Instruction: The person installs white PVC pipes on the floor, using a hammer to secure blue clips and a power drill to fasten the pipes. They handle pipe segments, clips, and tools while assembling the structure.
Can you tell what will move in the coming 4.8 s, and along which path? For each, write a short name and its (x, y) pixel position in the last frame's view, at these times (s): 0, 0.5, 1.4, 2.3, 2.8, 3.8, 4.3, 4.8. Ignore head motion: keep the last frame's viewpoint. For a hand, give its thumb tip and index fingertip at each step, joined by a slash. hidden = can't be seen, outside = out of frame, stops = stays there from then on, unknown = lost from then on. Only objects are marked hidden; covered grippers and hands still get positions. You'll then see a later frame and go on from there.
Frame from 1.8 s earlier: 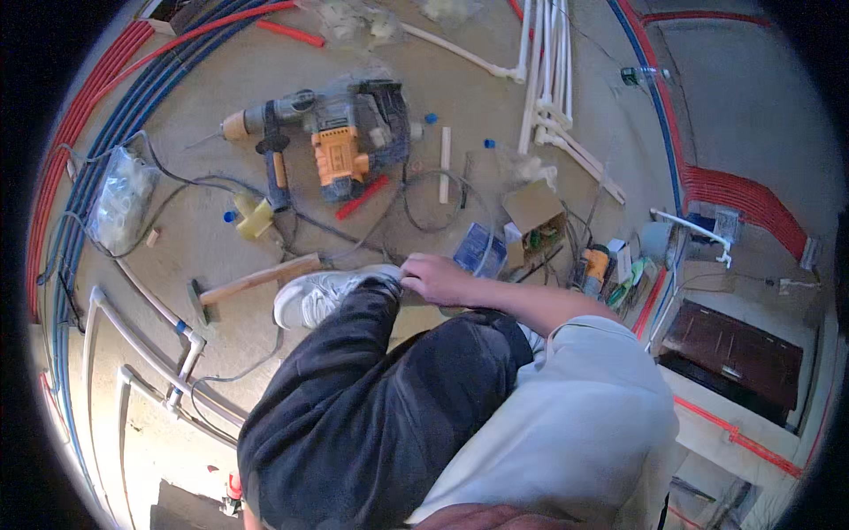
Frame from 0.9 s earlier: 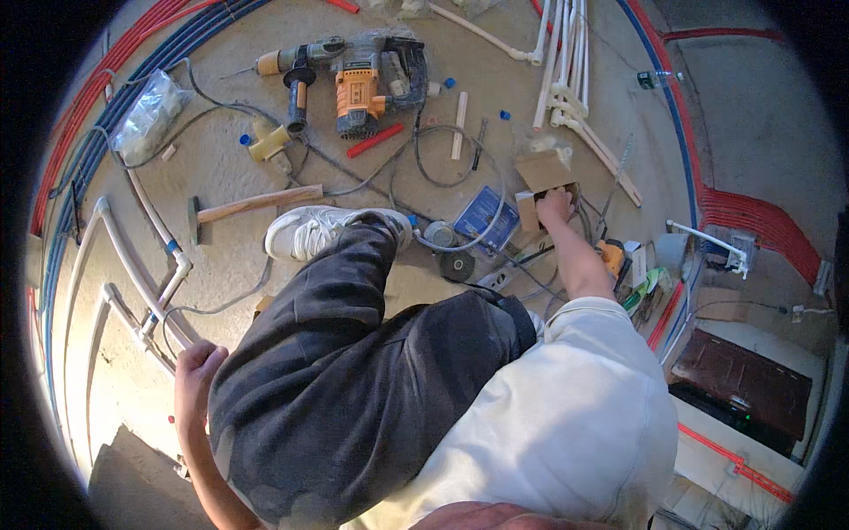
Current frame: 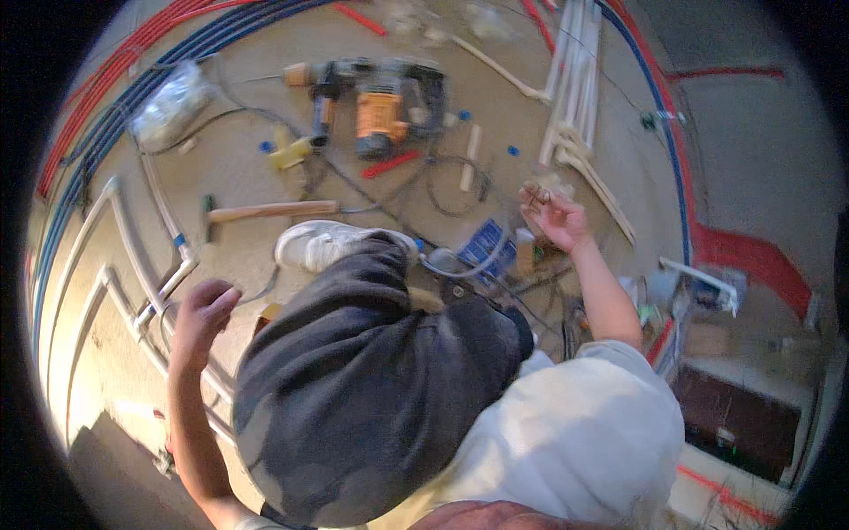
wooden-handled hammer: (263, 211) (263, 211) (246, 196) (243, 195) (211, 209) (214, 204) (187, 214) (170, 207)
small metal nails: (537, 197) (221, 275) hidden hidden hidden hidden hidden hidden
left hand: (234, 292)/(237, 299) (206, 267)/(215, 257) (194, 241)/(191, 240) (193, 239)/(191, 240) (192, 237)/(190, 236) (214, 251)/(201, 251) stops
right hand: (550, 190)/(542, 188) (235, 261)/(218, 262) (259, 207)/(251, 199) (261, 212)/(258, 208) (241, 217)/(232, 205) (251, 197)/(242, 188) (226, 210)/(224, 204) (206, 198)/(217, 195)

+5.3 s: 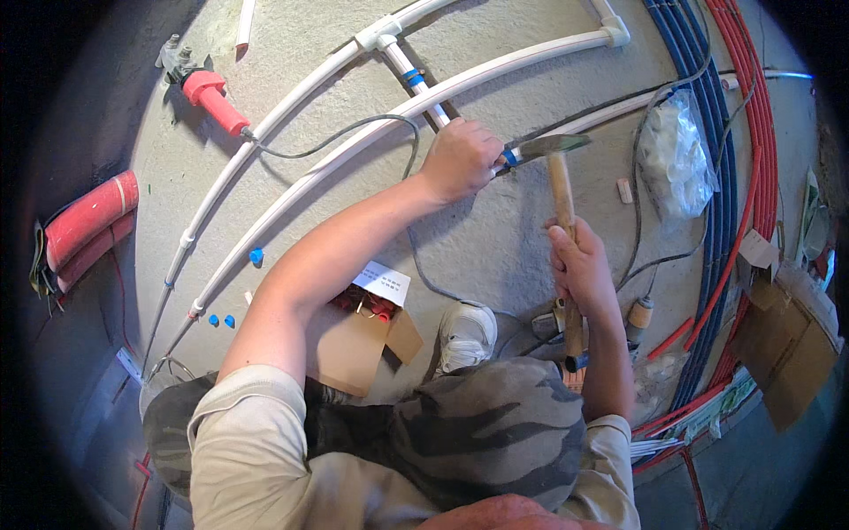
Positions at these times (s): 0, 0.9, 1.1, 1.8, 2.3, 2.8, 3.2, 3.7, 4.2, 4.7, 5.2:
wooden-handled hammer: (564, 211) (544, 218) (546, 226) (517, 241) stops
long white PVC pipe with red stripe and elbow: (325, 167) (325, 167) (325, 167) (325, 167) (325, 167) (325, 167) (304, 186) (326, 169) (325, 170) (325, 170) (315, 186)
left hand: (502, 164)/(493, 158) (506, 157)/(493, 152) (502, 156)/(489, 150) (441, 167)/(435, 158) (241, 299)/(229, 291) (260, 299)/(252, 292) (250, 259)/(238, 243) stops
right hand: (554, 226)/(548, 233) (532, 254)/(543, 244) (530, 249)/(540, 243) (583, 197)/(612, 170) (495, 220)/(502, 189) (480, 230)/(476, 191) (483, 180)/(500, 157) (489, 59)/(490, 70) (502, 54)/(505, 70) (548, 46)/(558, 53) (563, 42)/(565, 54)

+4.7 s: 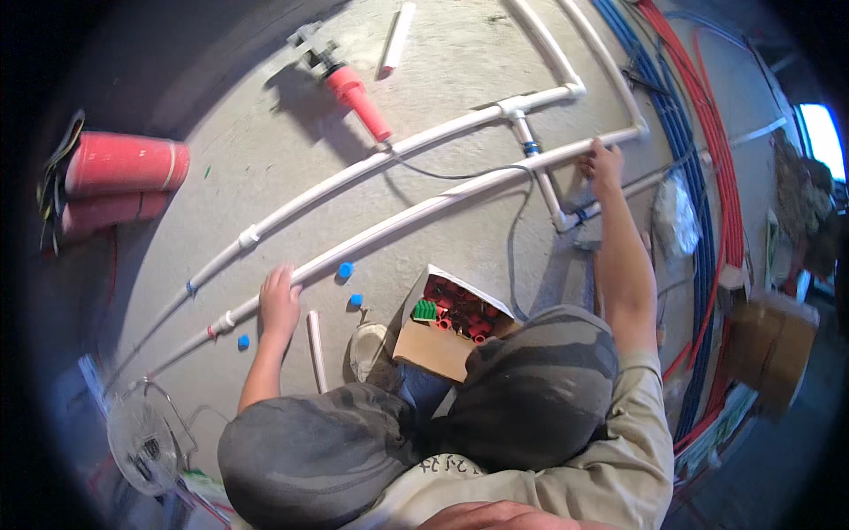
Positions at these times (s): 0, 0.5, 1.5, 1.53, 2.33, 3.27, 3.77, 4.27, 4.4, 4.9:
long white PVC pipe with red stripe and elbow: (438, 203) (419, 217) (437, 212) (436, 211) (399, 234) stops
left hand: (298, 292)/(288, 267) (298, 289)/(290, 271) (291, 295)/(284, 277) (291, 296)/(283, 277) outside outside unknown
right hand: (592, 138)/(596, 143) (596, 135)/(595, 143) (591, 138)/(598, 146) (590, 139)/(598, 146) outside/(646, 527) unknown

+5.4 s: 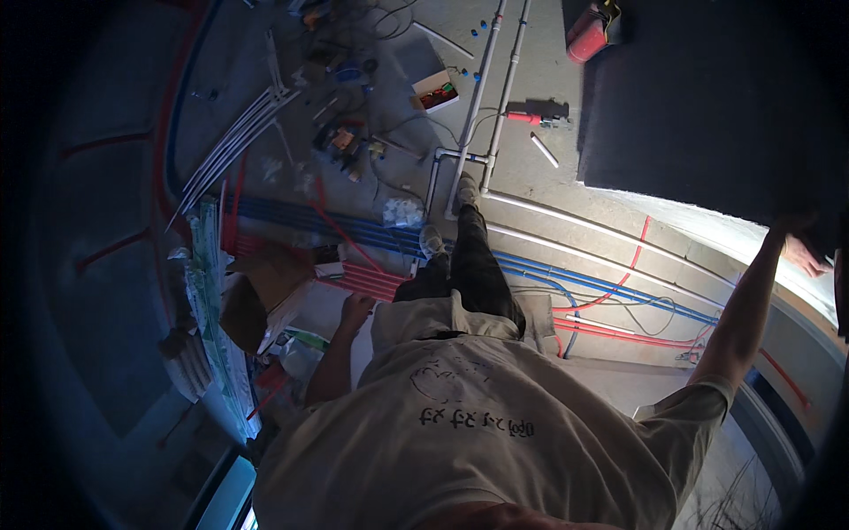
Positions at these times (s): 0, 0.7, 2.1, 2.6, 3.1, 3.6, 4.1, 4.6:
long white PVC pipe with red stripe and elbow: (474, 109) (474, 109) (474, 109) (474, 109) (473, 123) (475, 122) (470, 139) (470, 138)
left hand: (373, 297)/(373, 299) (375, 292)/(375, 293) (413, 250)/(412, 248) (446, 217)/(440, 217) (453, 216)/(446, 211) stops

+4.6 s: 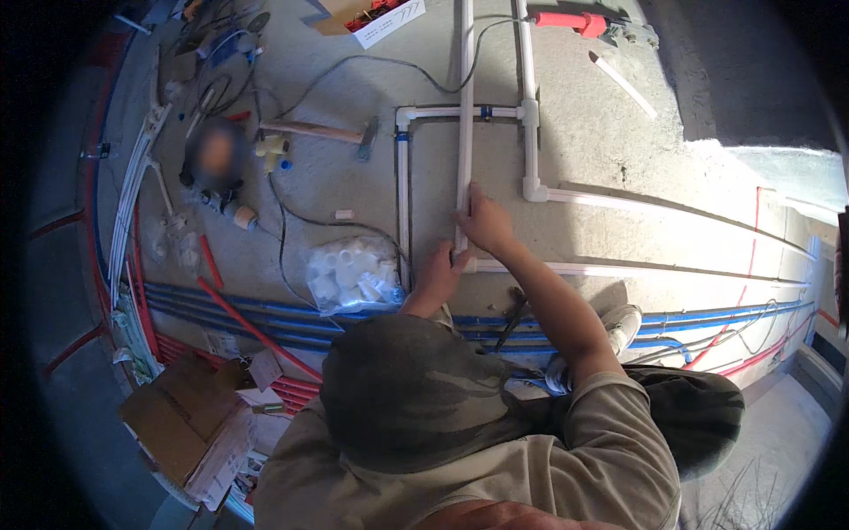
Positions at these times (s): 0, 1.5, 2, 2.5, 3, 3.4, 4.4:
long white PVC pipe with red stripe and elbow: (467, 86) (468, 73) (464, 54) (460, 57) (466, 75) (471, 70) (462, 51)
left hand: (466, 255)/(452, 251) (473, 258)/(451, 248) (462, 292)/(449, 284) (459, 288)/(450, 283) (471, 293)/(466, 262) (473, 291)/(465, 256) (463, 302)/(444, 261)
right hand: (456, 213)/(473, 188) (457, 174)/(475, 153) (460, 168)/(475, 150) (467, 168)/(469, 156) (473, 184)/(472, 169) (503, 166)/(509, 148) (539, 228)/(534, 211)

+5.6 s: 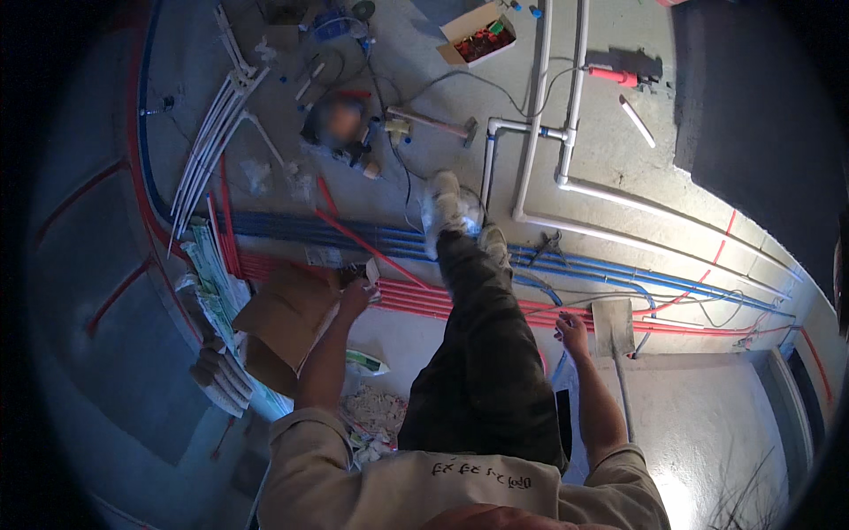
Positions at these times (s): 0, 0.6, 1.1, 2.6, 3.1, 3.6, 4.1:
orange and grey rotary hammer drill: (341, 131) (341, 131) (318, 126) (465, 201) (474, 189) (527, 116) (538, 124)
left hand: (375, 289)/(368, 286) (361, 155)/(359, 144) (348, 132)/(352, 125) (376, 182)/(372, 164) (405, 122)/(417, 118) (483, 87)/(498, 85) (506, 93)/(518, 97)
right hand: (556, 320)/(556, 316) (473, 329)/(477, 327) (413, 325)/(415, 323) (462, 265)/(457, 234) (458, 255)/(469, 241) (485, 112)/(488, 119) (503, 113)/(510, 126)

